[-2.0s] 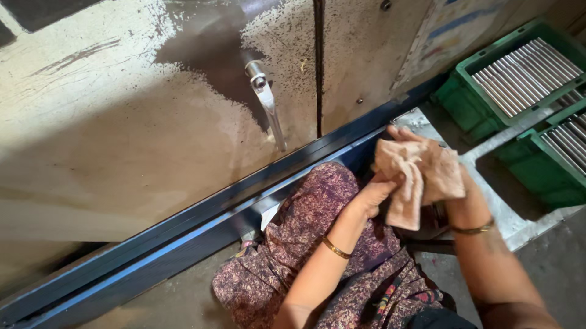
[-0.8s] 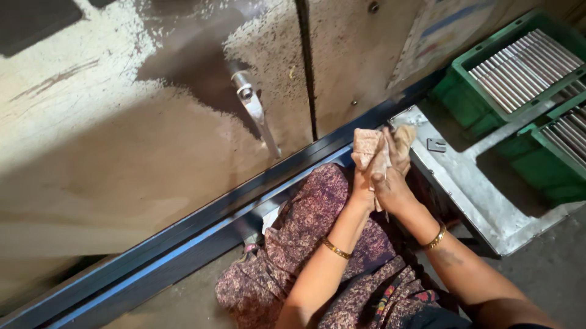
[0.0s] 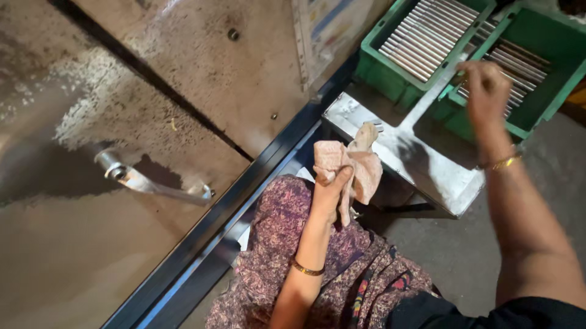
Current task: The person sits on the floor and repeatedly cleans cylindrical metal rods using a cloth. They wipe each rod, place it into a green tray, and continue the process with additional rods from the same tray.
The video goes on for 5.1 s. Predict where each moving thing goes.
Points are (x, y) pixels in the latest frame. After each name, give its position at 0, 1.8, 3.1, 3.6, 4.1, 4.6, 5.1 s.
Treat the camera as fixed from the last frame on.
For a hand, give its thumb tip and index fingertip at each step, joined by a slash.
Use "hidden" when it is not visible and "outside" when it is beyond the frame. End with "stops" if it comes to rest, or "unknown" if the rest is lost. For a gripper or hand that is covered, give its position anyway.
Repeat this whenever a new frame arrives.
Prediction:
beige cloth rag: (353, 169) (328, 196) outside outside outside outside outside
grey steel rod: hidden hidden hidden (207, 246) (208, 274) (263, 259) (282, 231)
left hand: (349, 170)/(343, 155) (298, 169)/(327, 147) (179, 298)/(182, 280) (235, 260)/(236, 251) (236, 270)/(233, 263) (283, 269)/(276, 266) (290, 268)/(275, 260)
right hand: (467, 67)/(458, 71) (473, 101)/(469, 90) (269, 265)/(266, 262) (268, 253)/(261, 249) (271, 254)/(258, 256) (258, 282)/(246, 283) (294, 210)/(286, 220)

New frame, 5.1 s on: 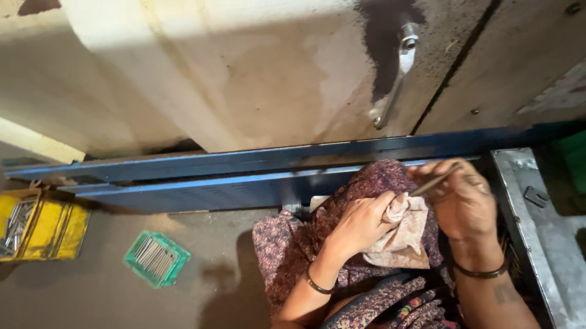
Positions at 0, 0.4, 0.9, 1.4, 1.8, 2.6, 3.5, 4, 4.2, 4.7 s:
beige cloth rag: (403, 233) (416, 193) (490, 199) (585, 260) outside stops
grey steel rod: (432, 183) (498, 187) (522, 187) (543, 186) (559, 186) (418, 176) (441, 26) (411, 38) (408, 40) (407, 44)
left hand: (399, 219)/(392, 204) (390, 178)/(391, 170) (449, 215)/(453, 196) (447, 217)/(457, 210) (451, 219)/(455, 200) (387, 202)/(396, 195) (328, 73)/(340, 49) outside stops
right hand: (462, 173)/(444, 177) (520, 201)/(493, 182) (479, 205)/(488, 189) outside (574, 182)/outside (439, 164)/(418, 164) (422, 54)/(423, 8) (390, 50)/(398, 22) (387, 56)/(394, 29) (388, 59)/(393, 33)

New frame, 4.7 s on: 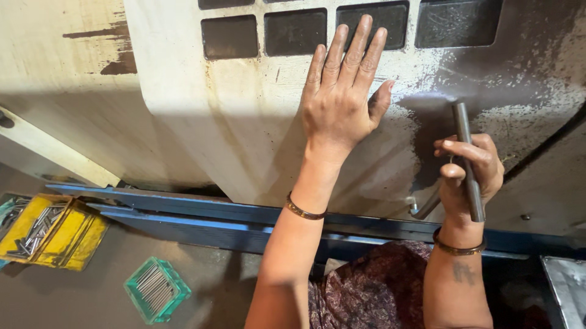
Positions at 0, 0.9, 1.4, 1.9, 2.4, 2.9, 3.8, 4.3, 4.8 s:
grey steel rod: (469, 162) (474, 160) (475, 161) (476, 161) (471, 160) (469, 158) (473, 155) (488, 148) (478, 201)
left hand: (390, 76)/(382, 30) (389, 76)/(381, 28) (388, 76)/(382, 29) (388, 74)/(381, 27) (386, 76)/(381, 28) (380, 81)/(374, 31) (378, 164)/(378, 135) (373, 214)/(384, 205) (373, 216)/(378, 193)
right hand: (445, 174)/(451, 144) (454, 168)/(457, 144) (452, 167)/(457, 139) (459, 164)/(459, 137) (446, 158)/(447, 139) (442, 153)/(445, 134) (455, 148)/(450, 125) (478, 149)/(465, 108) (475, 196)/(431, 163)

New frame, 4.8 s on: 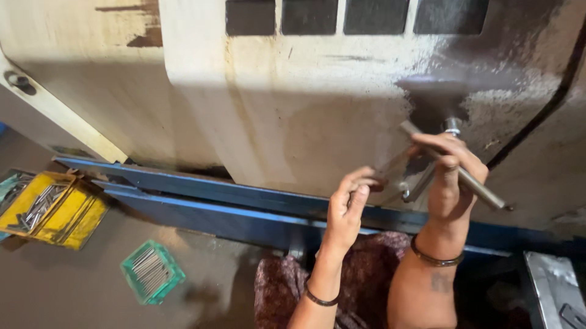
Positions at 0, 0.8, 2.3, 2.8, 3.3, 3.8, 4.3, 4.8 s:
grey steel rod: (454, 166) (405, 177) (459, 147) (460, 148) (457, 148) (491, 131) (554, 31) (532, 33)
left hand: (365, 187)/(371, 169) (362, 217)/(373, 200) (372, 131)/(390, 117) (405, 48)/(391, 2) (406, 54)/(393, 7) stops
right hand: (450, 158)/(418, 137) (411, 159)/(381, 170) (456, 152)/(448, 128) (458, 150)/(449, 128) (453, 148)/(446, 129) (481, 138)/(486, 110) (509, 33)/(526, 3) (499, 30)/outside

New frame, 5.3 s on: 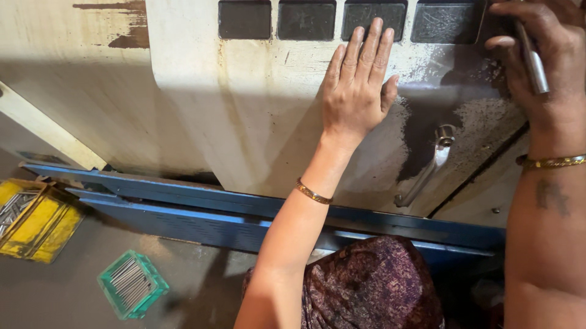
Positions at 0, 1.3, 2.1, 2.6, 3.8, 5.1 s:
left hand: (394, 71)/(388, 30) (393, 79)/(386, 40) stops
right hand: (493, 43)/(505, 14) (488, 50)/(501, 24) (487, 48)/(501, 25) (488, 46)/(501, 24) (486, 41)/(495, 22) (499, 42)/(500, 23)

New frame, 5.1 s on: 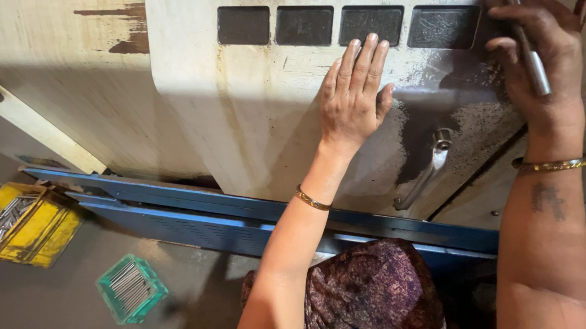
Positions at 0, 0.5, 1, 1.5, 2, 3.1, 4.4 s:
grey steel rod: (529, 48) (536, 51) (583, 69) outside hidden (387, 81) (350, 64)
cream sliding machine door with handle: (339, 92) (339, 92) (332, 95) (302, 94) (224, 91) (162, 102) (144, 107)
left hand: (391, 81)/(384, 43) (429, 144)/(411, 102) (426, 163)/(455, 129) (402, 162)/(430, 132) (321, 151)/(331, 125) (254, 155)/(253, 130) (240, 173)/(237, 152)
right hand: (499, 49)/(501, 31) (505, 39)/(501, 21) (547, 27)/(546, 23) outside outside/(560, 24) (376, 48)/(362, 50) (370, 36)/(340, 52)

